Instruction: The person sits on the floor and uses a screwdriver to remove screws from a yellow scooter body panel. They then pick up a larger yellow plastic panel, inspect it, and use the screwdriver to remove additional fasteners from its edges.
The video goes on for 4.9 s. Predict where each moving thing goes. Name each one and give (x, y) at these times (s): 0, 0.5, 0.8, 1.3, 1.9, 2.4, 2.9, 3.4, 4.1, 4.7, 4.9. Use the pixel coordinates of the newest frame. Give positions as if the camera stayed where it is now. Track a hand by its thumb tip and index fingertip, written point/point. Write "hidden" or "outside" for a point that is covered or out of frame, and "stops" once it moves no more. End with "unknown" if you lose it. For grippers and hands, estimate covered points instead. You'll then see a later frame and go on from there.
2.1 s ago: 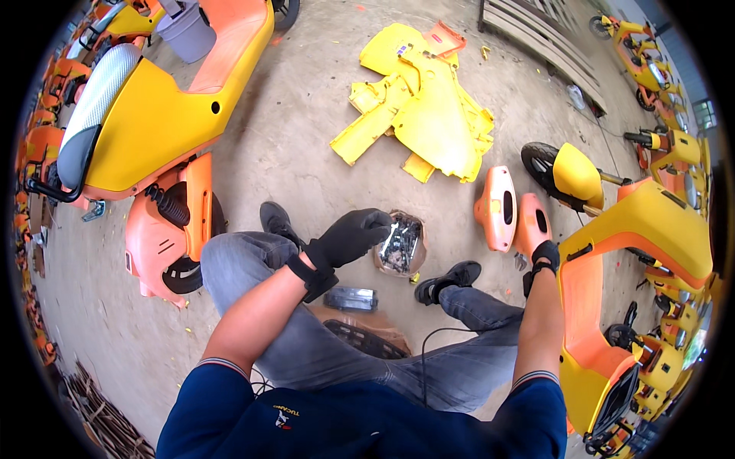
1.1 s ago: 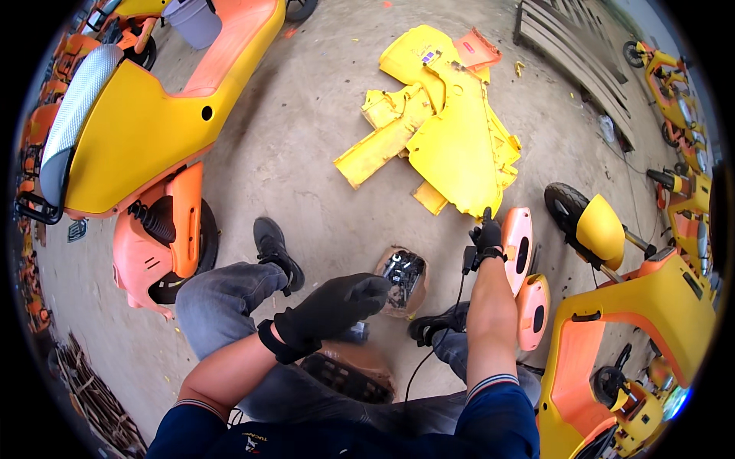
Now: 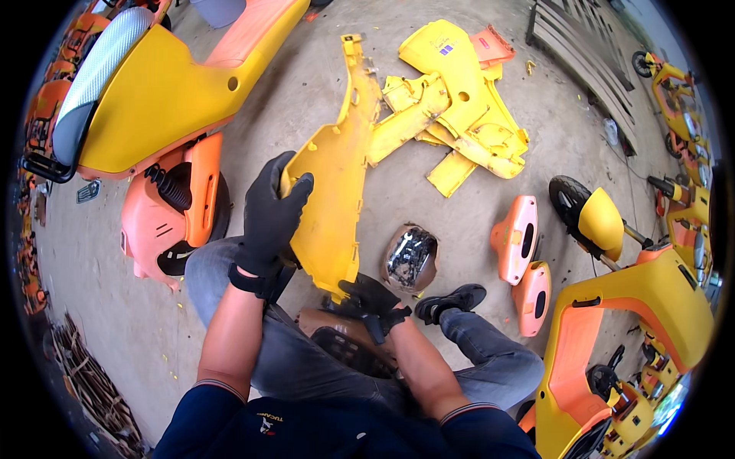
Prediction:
wide yellow side panel with round hole: (333, 184) (367, 174) (372, 150) (329, 192) (305, 214) (300, 219) (312, 174) (330, 186) (321, 158) (368, 259) (377, 284)
long curved yellow panel: (409, 120) (409, 120) (409, 120) (409, 120) (409, 120) (409, 120) (409, 120) (409, 120) (402, 123) (482, 103) (527, 118)
left hand: (308, 184)/(294, 157) (323, 211)/(303, 173) (320, 178)/(301, 143) (279, 162)/(300, 158) (306, 188)/(311, 187) (302, 203)/(325, 205) (335, 231)/(342, 224) (351, 215)/(356, 217) (345, 236)/(350, 229) (394, 232)/(397, 217) (411, 242)/(412, 211)
right hand: (345, 283)/(338, 279) (381, 271)/(381, 270) (401, 263)/(400, 259) (383, 284)/(386, 282) (440, 204)/(434, 203) (403, 170)/(400, 167) (377, 159)/(375, 161) (404, 138)/(399, 141) (388, 144)/(390, 149) (466, 146)/(466, 147) (510, 180)/(506, 169)

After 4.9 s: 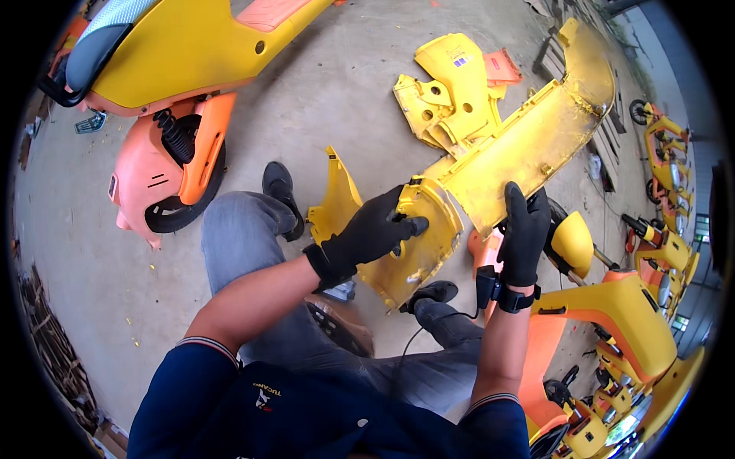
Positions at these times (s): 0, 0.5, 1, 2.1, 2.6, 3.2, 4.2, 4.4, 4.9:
wide yellow side panel with round hole: (390, 255) (387, 287) (364, 306) (375, 320) (378, 326) (377, 326) (373, 318) stops
long curved yellow panel: (537, 140) (556, 191) (521, 254) (523, 300) (509, 308) (503, 319) (509, 295) (512, 288) (515, 281)
left hand: (422, 224)/(424, 197) (422, 259)/(416, 197) (421, 309)/(431, 288) (424, 309)/(422, 288) (422, 311)/(425, 292) (418, 314)/(434, 279) (425, 301)/(443, 278) (426, 299)/(443, 276) (430, 294)/(445, 271)
right hand: (514, 185)/(511, 176) (518, 238)/(517, 239) (497, 276)/(496, 264) (481, 315)/(494, 300) (481, 317)/(493, 301) (470, 325)/(488, 305) (427, 344)/(455, 319) (425, 333)/(453, 317) (435, 321)/(452, 324)

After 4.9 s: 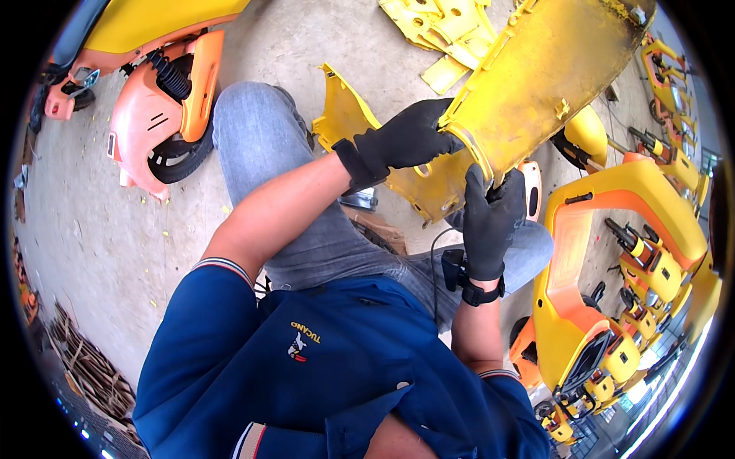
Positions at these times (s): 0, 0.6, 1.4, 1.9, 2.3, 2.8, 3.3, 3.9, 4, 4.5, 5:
wide yellow side panel with round hole: (410, 180) (413, 179) (417, 179) (417, 175) (421, 173) (420, 164) (423, 156) (417, 143) (416, 141) (409, 121) (397, 88)
long curved yellow panel: (546, 78) (550, 78) (558, 73) (552, 71) (551, 71) (539, 60) (518, 58) (482, 56) (477, 54) (446, 27) outside
left hand: (462, 144)/(471, 122) (464, 145)/(469, 126) (467, 142)/(467, 129) (464, 133)/(463, 128) (469, 143)/(471, 132) (467, 131)/(468, 123) (468, 117)/(467, 115) (457, 96)/(455, 99) (452, 96)/(451, 93) (442, 58)/(441, 59) (414, 10)/(420, 9)
right hand: (475, 170)/(493, 173) (476, 173)/(485, 170) (481, 168)/(493, 161) (480, 163)/(490, 156) (480, 163)/(492, 154) (483, 161)/(493, 156) (482, 150)/(491, 147) (480, 128)/(492, 119) (480, 126)/(491, 120) (500, 123)/(518, 105) (486, 163)/(480, 155)

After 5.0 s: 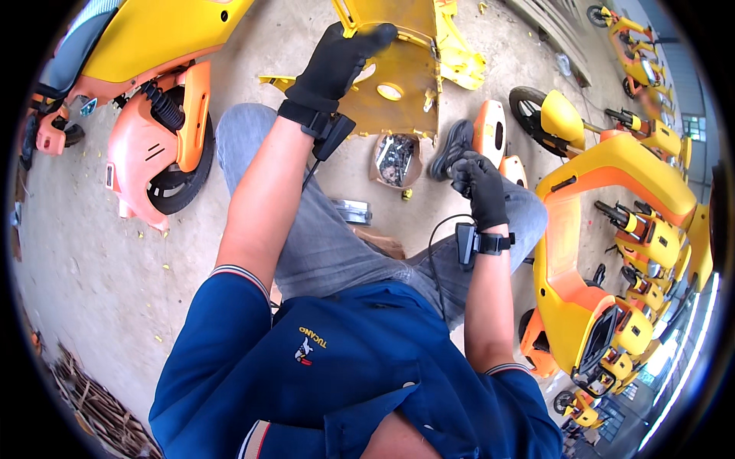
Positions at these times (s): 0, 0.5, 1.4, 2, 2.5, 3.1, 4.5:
wide yellow side panel with round hole: (381, 100) (379, 108) (374, 91) (370, 96) (368, 96) (366, 94) (373, 126)
long curved yellow panel: (390, 11) (373, 26) (275, 38) (271, 48) (266, 48) (265, 46) (374, 5)
left hand: (390, 29)/(394, 27) (379, 46)/(381, 46) (299, 70)/(334, 70) (292, 85)/(332, 85) (287, 90)/(329, 84) (285, 87)/(328, 79) (386, 72)/(388, 72)
right hand: (469, 162)/(463, 155) (427, 168)/(425, 171) (378, 186)/(380, 186) (389, 181)/(392, 181) (382, 179)/(383, 181) (376, 182)/(377, 183) (454, 115)/(452, 105)

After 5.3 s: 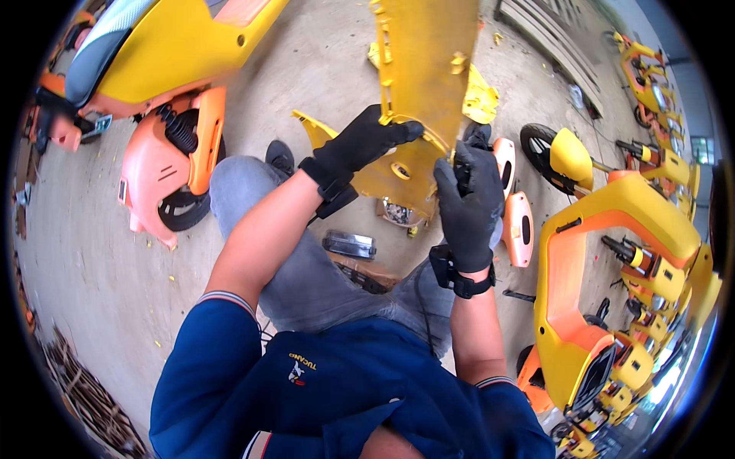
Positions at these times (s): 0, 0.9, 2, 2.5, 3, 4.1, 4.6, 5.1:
long curved yellow panel: (427, 60) (398, 52) (413, 61) (420, 65) (422, 66) (420, 70) (419, 63) (428, 63)
left hand: (416, 129)/(419, 123) (410, 140)/(414, 129) (415, 140)/(419, 128) stops
right hand: (439, 169)/(455, 151) (438, 177)/(454, 156) (458, 187)/(468, 170) (465, 192)/(467, 179) (461, 190)/(461, 175) (443, 191)/(457, 173) (448, 177)/(464, 163) (449, 174)/(464, 162)

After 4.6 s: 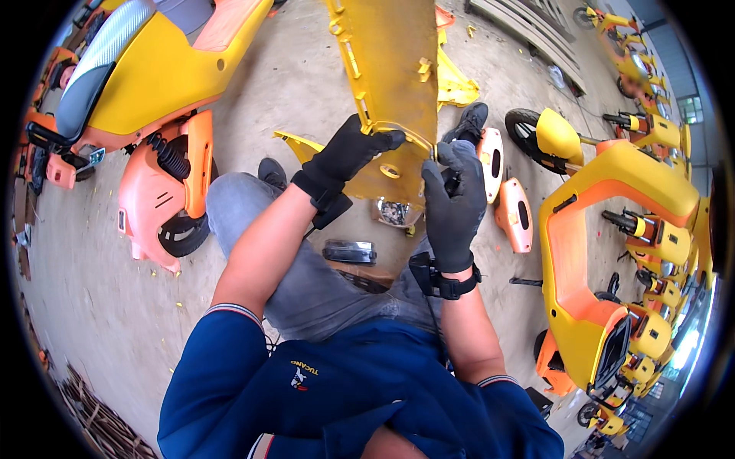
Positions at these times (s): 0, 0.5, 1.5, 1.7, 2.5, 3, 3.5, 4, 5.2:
long curved yellow panel: (388, 63) (397, 62) (395, 65) (398, 68) (396, 69) (398, 72) (400, 76) (400, 74) (411, 74)
black-handled screwdriver: hidden hidden hidden hidden (486, 188) (474, 171) (472, 169) (469, 170) (476, 177)
right hand: (430, 168)/(443, 151) (431, 165)/(444, 152) (488, 186)/(482, 176) (478, 207)/(469, 195) (477, 198)/(482, 176) (475, 181)/(477, 159) (475, 183)/(471, 158) (481, 177)/(476, 156) (469, 180)/(470, 165)

